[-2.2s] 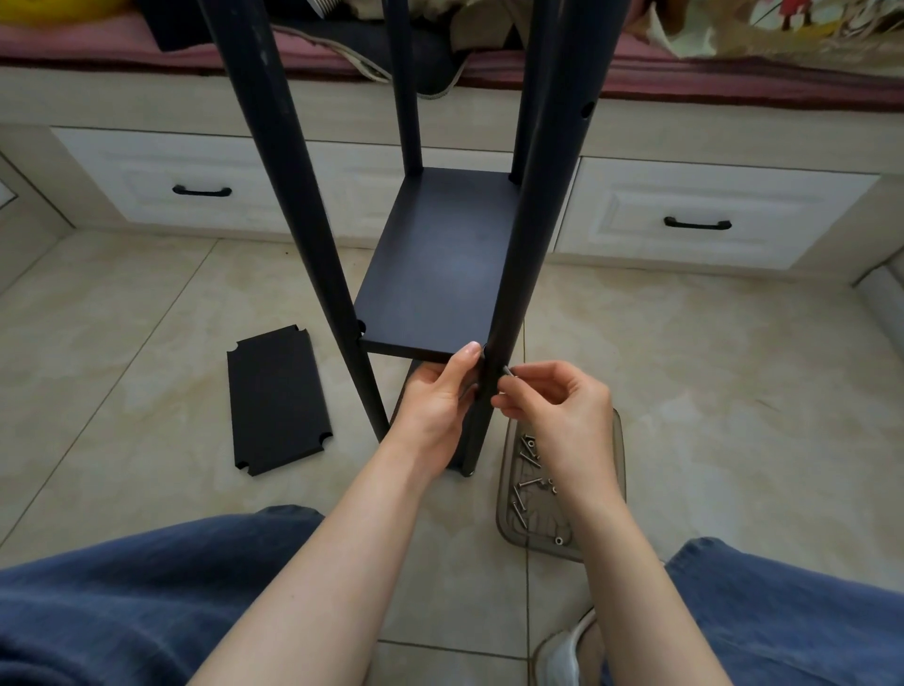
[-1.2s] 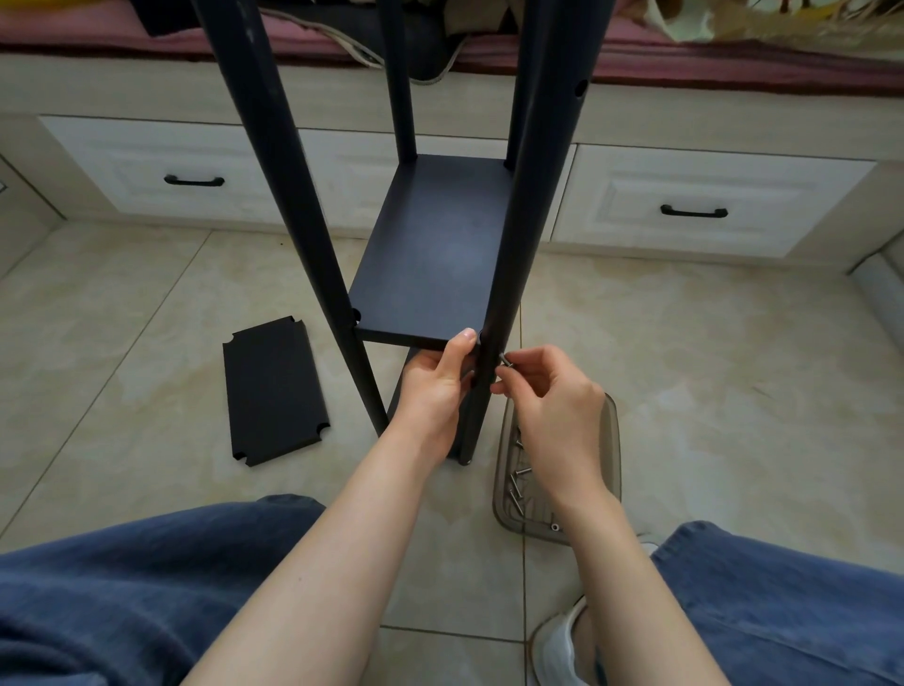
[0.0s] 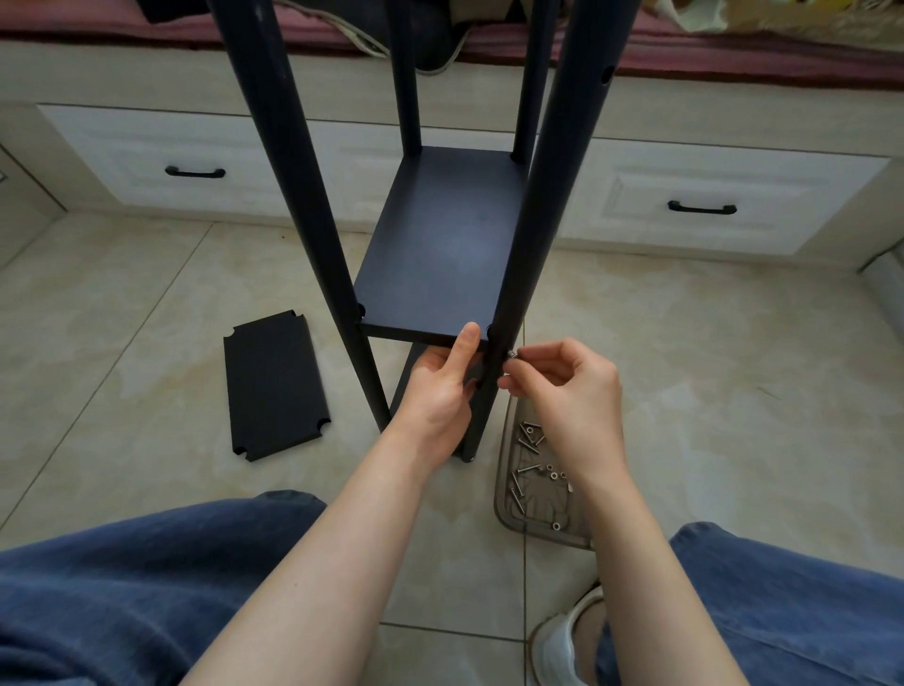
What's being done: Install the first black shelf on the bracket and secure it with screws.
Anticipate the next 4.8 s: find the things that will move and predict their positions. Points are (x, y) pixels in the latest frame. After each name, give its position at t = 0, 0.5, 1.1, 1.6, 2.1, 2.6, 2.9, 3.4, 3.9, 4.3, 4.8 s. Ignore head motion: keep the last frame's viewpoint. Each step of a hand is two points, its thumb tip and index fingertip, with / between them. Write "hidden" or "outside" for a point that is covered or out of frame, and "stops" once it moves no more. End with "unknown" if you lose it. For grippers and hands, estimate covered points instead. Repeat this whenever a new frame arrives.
black shelf rack with four poles: (441, 249) (441, 250) (433, 249) (445, 246) (454, 252) (461, 250) (464, 248) (467, 245) (465, 234) (443, 231) (378, 212)
small metal nut: hidden hidden hidden hidden hidden hidden hidden hidden (538, 385) (489, 356) (421, 316)
left hand: (478, 326)/(494, 332) (477, 331)/(497, 333) (470, 336)/(466, 353) (509, 356)/(497, 310) (506, 349)/(489, 290) (510, 348)/(508, 292) (511, 349)/(512, 298) (515, 352)/(521, 302) (513, 354)/(514, 310) (501, 349)/(524, 282) (407, 318)/(433, 245)
right hand: (512, 363)/(521, 358) (519, 357)/(515, 356) (502, 358)/(491, 312) (512, 347)/(498, 306) (568, 421)/(561, 415) (564, 471)/(560, 465) (571, 476)/(563, 474) (559, 476)/(559, 472) (544, 386)/(543, 384) (497, 321)/(484, 335) (412, 295)/(408, 312)

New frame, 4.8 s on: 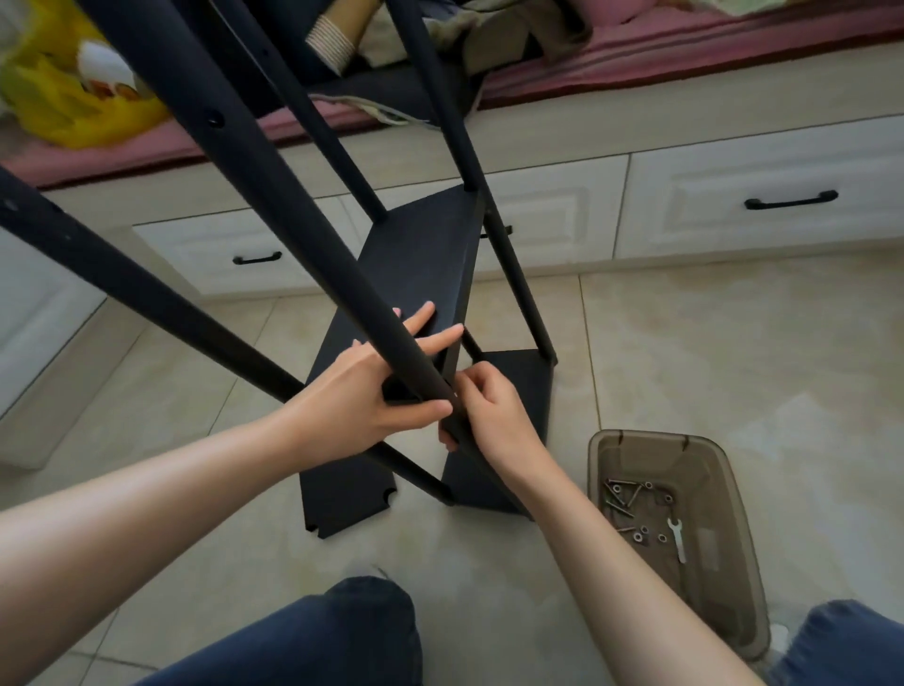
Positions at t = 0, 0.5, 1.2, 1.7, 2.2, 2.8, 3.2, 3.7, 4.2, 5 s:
black shelf rack with four poles: (407, 294) (311, 326) (314, 401) (325, 417) (327, 422) (328, 419) (335, 416) (336, 416) (335, 415) (344, 418)
silver screw: hidden hidden (340, 467) (355, 489) hidden hidden hidden hidden (353, 506) (355, 508)
small metal nut: (469, 388) (382, 352) (357, 416) (364, 435) (369, 458) (370, 415) (337, 349) (333, 349) (337, 347) hidden
left hand: (449, 409)/(468, 324) (342, 391)/(317, 322) (336, 469)/(317, 425) (351, 489)/(333, 454) (347, 495)/(359, 504) (356, 507)/(341, 403) (356, 506)/(356, 441) (356, 509)/(353, 449) (349, 507)/(344, 405) (345, 340)/(315, 358)
right hand: (455, 372)/(453, 391) (381, 346)/(384, 359) (354, 415)/(362, 421) (362, 433)/(371, 440) (368, 457)/(380, 460) (366, 414)/(376, 418) (334, 347)/(346, 344) stops

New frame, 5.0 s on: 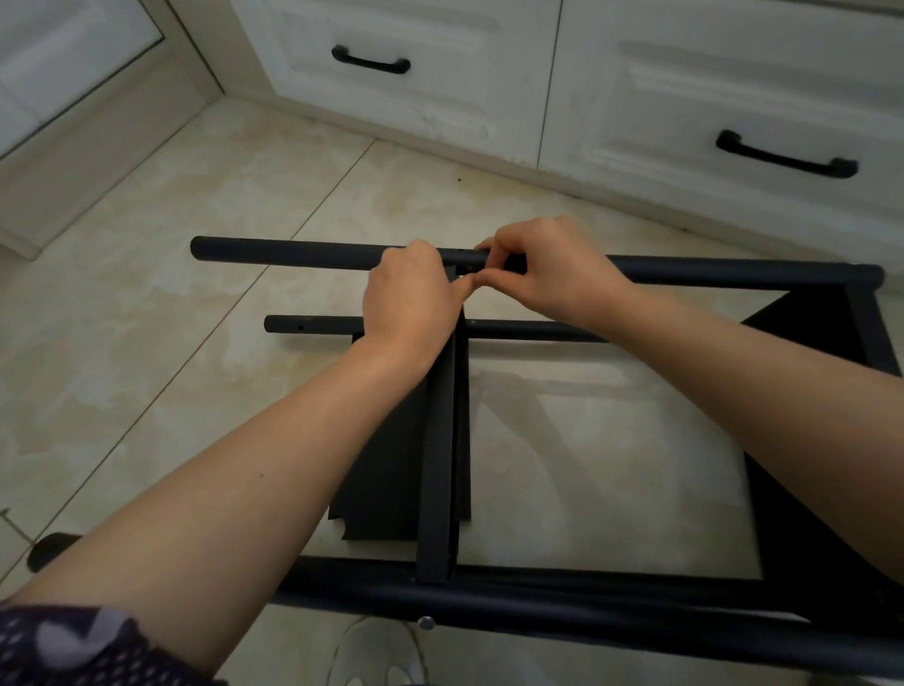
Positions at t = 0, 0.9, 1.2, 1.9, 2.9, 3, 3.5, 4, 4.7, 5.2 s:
black shelf rack with four poles: (445, 410) (453, 417) (453, 415) (454, 419) (457, 417) (457, 427) (461, 452) (465, 464) (464, 451) (467, 449)
silver screw: (427, 622) (427, 622) (427, 622) (427, 622) (427, 622) (427, 622) (444, 630) hidden hidden hidden
small metal nut: hidden hidden hidden hidden (523, 315) (520, 371) (511, 564) (513, 597) (493, 576) hidden
left hand: (488, 269)/(432, 287) (475, 269)/(443, 283) (480, 278)/(454, 296) (480, 279)/(453, 294) (490, 479)/(472, 400) (488, 543)/(468, 440) (472, 675)/(427, 588) (477, 667)/(419, 630) (478, 673)/(491, 525) (477, 672)/(495, 530)
right hand: (471, 277)/(493, 284) (484, 278)/(501, 282) (493, 293)/(512, 287) (487, 285)/(508, 284) (526, 318)/(536, 312) (518, 374)/(529, 370) (503, 560)/(524, 564) (507, 601)/(524, 587) (481, 573)/(502, 584) (460, 583)/(456, 584)

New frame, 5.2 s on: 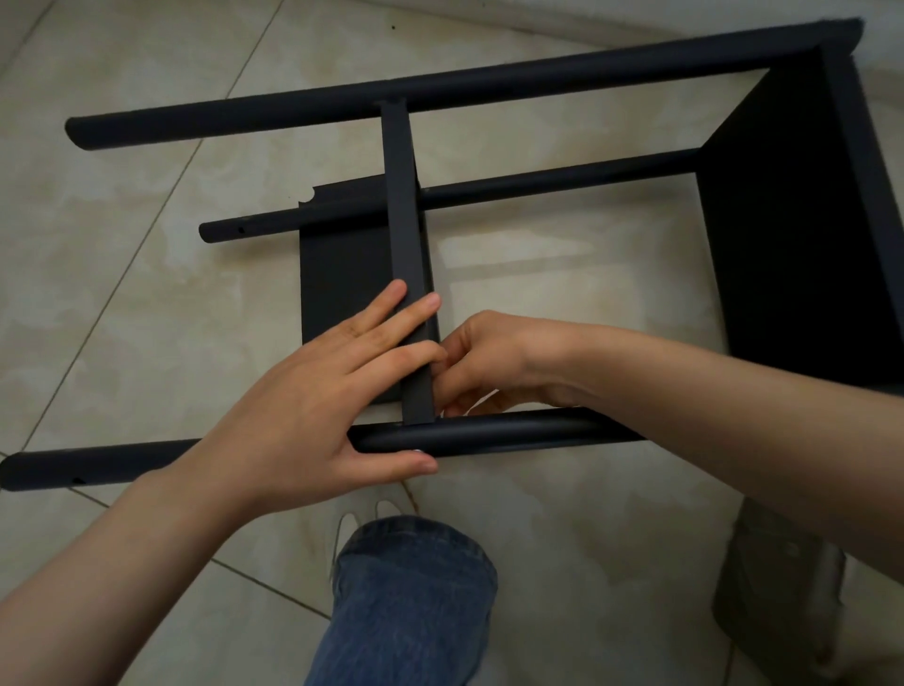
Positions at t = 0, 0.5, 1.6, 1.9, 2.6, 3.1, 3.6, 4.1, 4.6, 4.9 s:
silver screw: hidden hidden (418, 435) (415, 434) (417, 425) (418, 418) (418, 411) (414, 402) (414, 392) (415, 391)
right hand: (426, 405)/(420, 402) (427, 414)/(424, 413) (427, 410)/(424, 420) stops

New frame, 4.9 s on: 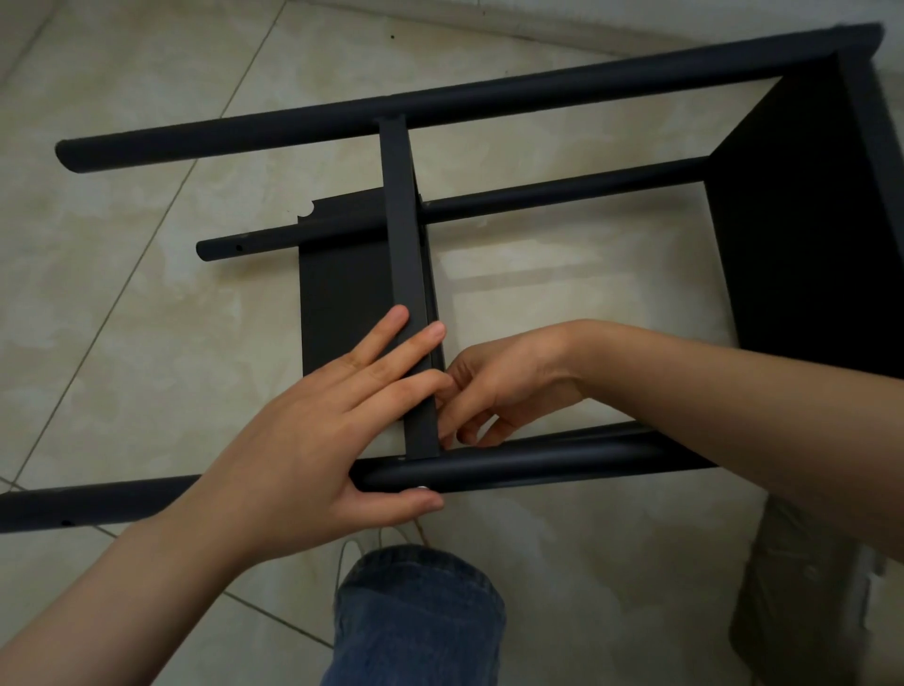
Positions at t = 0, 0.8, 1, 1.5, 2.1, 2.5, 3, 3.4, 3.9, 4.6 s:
black shelf rack with four poles: (411, 287) (407, 289) (401, 294) (404, 313) (401, 287) (375, 99) hidden hidden hidden hidden
left hand: (447, 498)/(451, 380) (446, 494)/(447, 371) (422, 501)/(427, 431) (315, 485)/(346, 477) (260, 377)/(289, 360) outside/(169, 36) unknown
right hand: (430, 442)/(427, 451) (440, 426)/(438, 448) (447, 428)/(437, 438) (491, 473)/(462, 444) (528, 386)/(483, 377) (676, 205)/(570, 193) unknown

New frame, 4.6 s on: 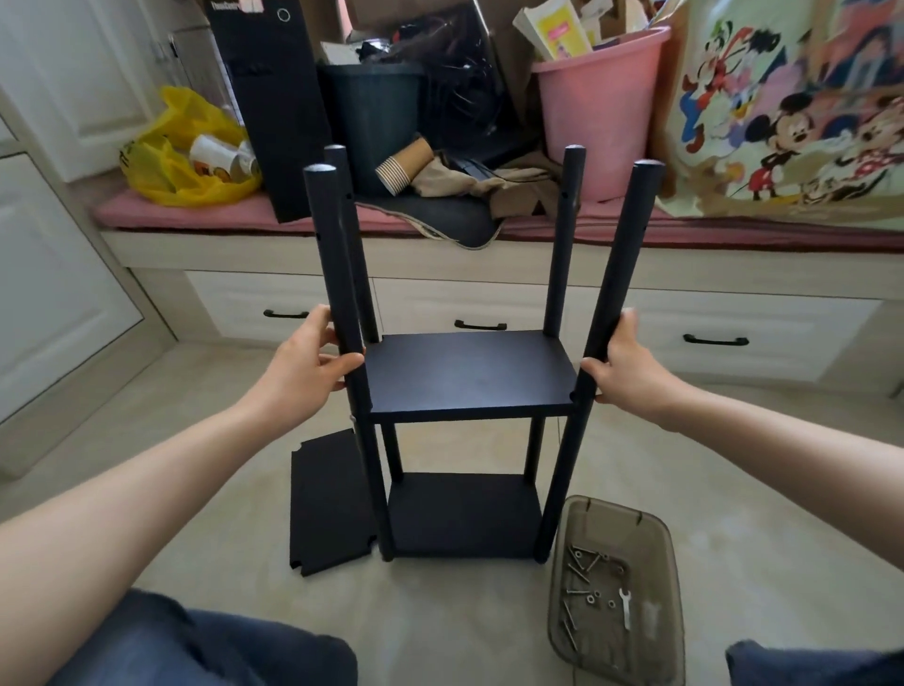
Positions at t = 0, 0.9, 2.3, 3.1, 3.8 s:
left hand: (356, 353)/(358, 321) (353, 405)/(339, 417) (562, 436)/(565, 443) stops
right hand: (586, 358)/(598, 331) (573, 396)/(572, 372) (583, 386)/(581, 365) (589, 388)/(584, 371) (581, 389)/(577, 365)

